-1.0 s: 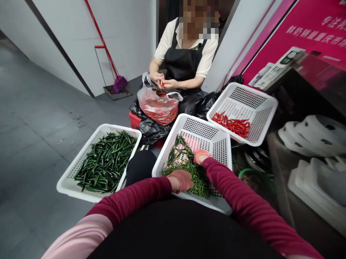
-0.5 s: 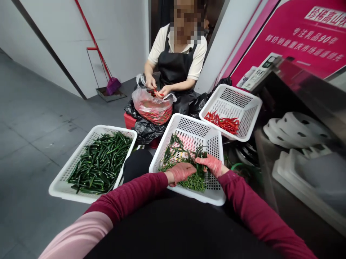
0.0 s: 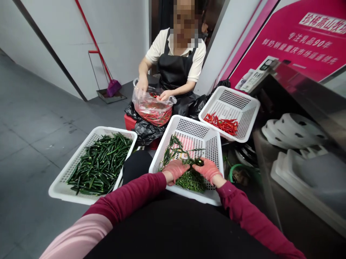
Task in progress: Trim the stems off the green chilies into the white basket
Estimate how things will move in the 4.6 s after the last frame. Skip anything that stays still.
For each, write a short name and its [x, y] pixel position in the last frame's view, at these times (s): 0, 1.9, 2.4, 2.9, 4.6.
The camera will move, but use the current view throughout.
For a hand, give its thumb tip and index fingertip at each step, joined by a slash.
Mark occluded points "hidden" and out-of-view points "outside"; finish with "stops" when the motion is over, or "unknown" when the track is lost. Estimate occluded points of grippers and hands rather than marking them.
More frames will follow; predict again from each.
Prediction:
green chili: hidden [194, 151] [187, 165] [193, 174] hidden
right hand: [193, 166]/[195, 163] [197, 152]/[194, 150] [191, 169]/[189, 166] [194, 176]/[190, 174] unknown

